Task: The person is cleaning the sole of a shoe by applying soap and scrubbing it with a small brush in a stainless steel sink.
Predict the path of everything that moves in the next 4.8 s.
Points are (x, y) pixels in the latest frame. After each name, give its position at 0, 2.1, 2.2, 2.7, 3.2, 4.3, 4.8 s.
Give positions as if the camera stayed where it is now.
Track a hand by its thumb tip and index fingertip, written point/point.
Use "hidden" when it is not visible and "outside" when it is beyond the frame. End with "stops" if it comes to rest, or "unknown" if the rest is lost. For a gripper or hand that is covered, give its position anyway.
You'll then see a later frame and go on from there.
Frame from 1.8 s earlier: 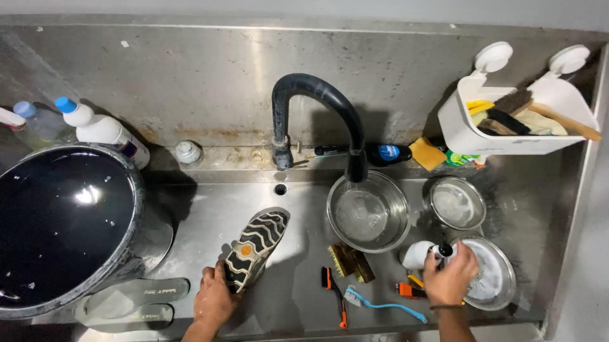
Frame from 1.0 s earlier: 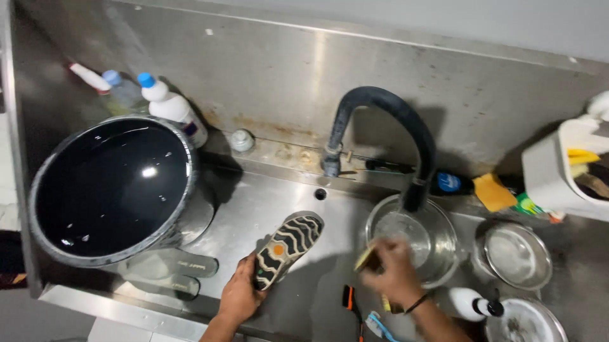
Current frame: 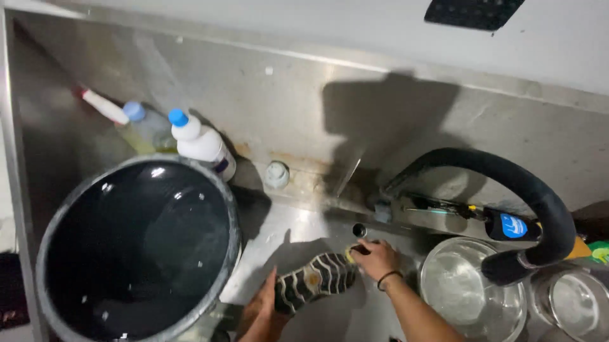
grey sneaker with black and white wavy sole: (314, 280) hidden hidden hidden (312, 285) (330, 291) (326, 300)
small dark scrub brush with yellow bristles: (357, 252) hidden hidden hidden (303, 291) (465, 298) (362, 269)

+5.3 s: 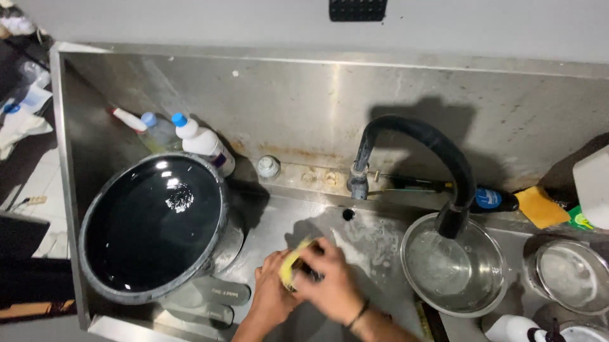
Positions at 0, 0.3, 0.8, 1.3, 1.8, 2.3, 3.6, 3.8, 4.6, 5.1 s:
grey sneaker with black and white wavy sole: (303, 270) (306, 261) (315, 261) (311, 267) (295, 279) (287, 284) (294, 292) (301, 292) (298, 286) (299, 283)
small dark scrub brush with yellow bristles: (298, 263) (312, 252) (360, 242) (329, 268) (337, 273) (300, 269) (311, 279) (330, 260) (332, 283) (325, 282)
left hand: (306, 292)/(293, 251) (309, 289)/(307, 242) (313, 280)/(308, 234) (310, 290)/(305, 241) (283, 302)/(270, 271) (274, 307)/(270, 256) (281, 321)/(276, 286) (284, 324)/(277, 286) (278, 317)/(273, 282) (278, 315)/(273, 274)
right hand: (297, 274)/(295, 253) (311, 259)/(310, 247) (350, 248)/(355, 230) (329, 277)/(327, 264) (331, 274)/(336, 265) (299, 273)/(299, 266) (301, 284)/(309, 276) (325, 258)/(326, 256) (325, 283)/(335, 279) (315, 293)/(329, 278)

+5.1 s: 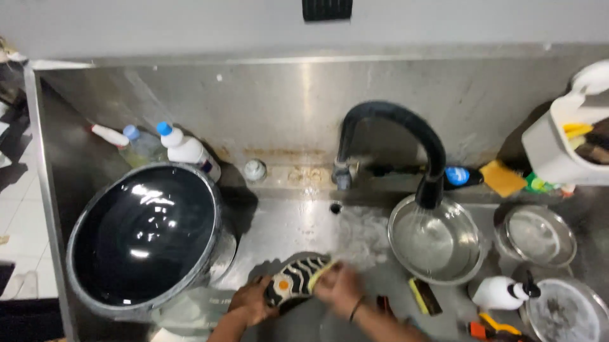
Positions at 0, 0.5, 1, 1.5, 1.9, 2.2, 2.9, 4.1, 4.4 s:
grey sneaker with black and white wavy sole: (297, 279) (284, 275) (291, 275) (299, 275) (289, 282) (285, 289) (274, 284) (310, 275) (307, 272)
small dark scrub brush with yellow bristles: (322, 276) (420, 245) (315, 265) (330, 274) (342, 268) (335, 273) (322, 275) (343, 269) (349, 263)
left hand: (280, 313)/(270, 274) (267, 297)/(253, 291) (277, 304)/(278, 256) (278, 312)/(297, 268) (261, 317)/(269, 276) (259, 320)/(259, 287) (316, 285)/(315, 278) (321, 291)/(313, 265) (318, 293)/(308, 264)
right hand: (313, 287)/(325, 271) (412, 241)/(418, 243) (319, 265)/(317, 253) (330, 271)/(330, 270) (334, 268)/(340, 270) (327, 271)/(341, 276) (314, 283)/(320, 279) (342, 269)/(348, 256) (346, 263)/(350, 252)

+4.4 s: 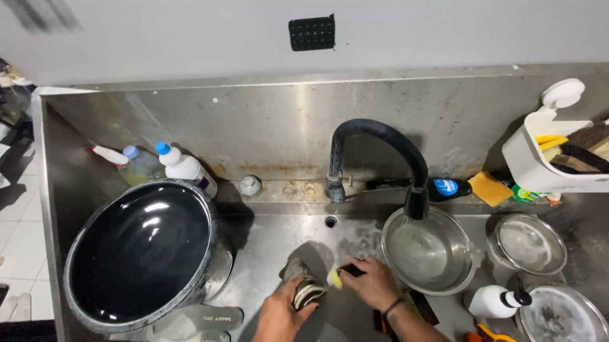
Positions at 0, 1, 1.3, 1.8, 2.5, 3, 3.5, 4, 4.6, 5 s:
grey sneaker with black and white wavy sole: (303, 285) (300, 281) (297, 286) (293, 296) (294, 289) (295, 281) (297, 275) (283, 296) (280, 297) (286, 297)
small dark scrub brush with yellow bristles: (344, 274) (328, 277) (324, 273) (362, 251) (346, 259) (407, 256) (313, 284) (333, 276) (420, 254) (313, 282)
left hand: (314, 306)/(303, 277) (289, 316)/(288, 283) (284, 320)/(282, 292) (258, 323)/(263, 313) (299, 312)/(290, 279) (319, 289)/(312, 239) (311, 305)/(306, 263) (269, 322)/(255, 287) (251, 330)/(236, 314) (295, 314)/(287, 282)
right hand: (341, 274)/(345, 263) (327, 276)/(331, 265) (319, 278)/(323, 268) (352, 255)/(357, 244) (338, 259)/(348, 249) (401, 257)/(414, 245) (309, 298)/(312, 273) (329, 274)/(329, 270) (408, 252)/(423, 244) (305, 290)/(315, 286)

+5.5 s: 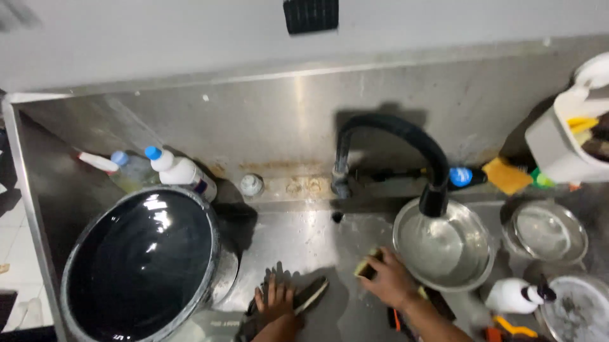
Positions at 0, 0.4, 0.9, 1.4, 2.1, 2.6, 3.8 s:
grey sneaker with black and white wavy sole: (297, 298) (294, 293) (311, 282) (313, 290) (312, 283) (303, 288) (307, 289)
small dark scrub brush with yellow bristles: (368, 266) (403, 257) (337, 280) (345, 274) (342, 273) (325, 282) (365, 254)
left hand: (304, 318)/(293, 289) (330, 291)/(320, 279) (329, 296)/(318, 267) (322, 302)/(311, 276) (307, 313)/(300, 286) (295, 316)/(287, 292) (292, 330)/(289, 290)
right hand: (361, 278)/(365, 260) (401, 258)/(402, 244) (339, 292)/(337, 274) (349, 275)/(348, 256) (346, 274)/(348, 262) (321, 280)/(321, 273) (359, 257)/(367, 255)

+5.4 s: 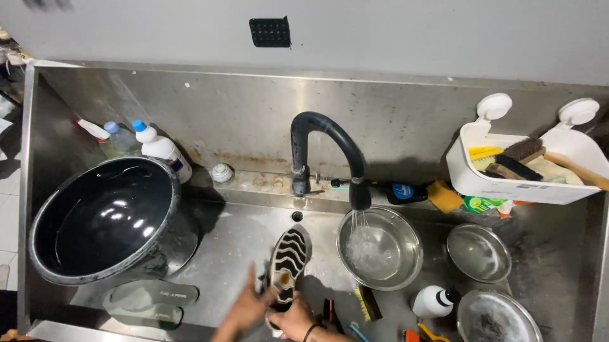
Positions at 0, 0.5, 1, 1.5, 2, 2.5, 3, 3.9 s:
grey sneaker with black and white wavy sole: (286, 273) (273, 274) (264, 262) (252, 266) (263, 265) (271, 265) (274, 276) (262, 275)
white pump bottle with black top: (433, 301) (433, 301) (408, 301) (381, 301) (271, 313) (293, 298) (318, 301) (435, 288)
left hand: (279, 283)/(261, 260) (271, 306)/(255, 276) (258, 306)/(236, 273) (247, 306)/(223, 275) (259, 303)/(234, 270) (264, 303)/(242, 269) (261, 312)/(244, 276) (237, 308)/(232, 269)

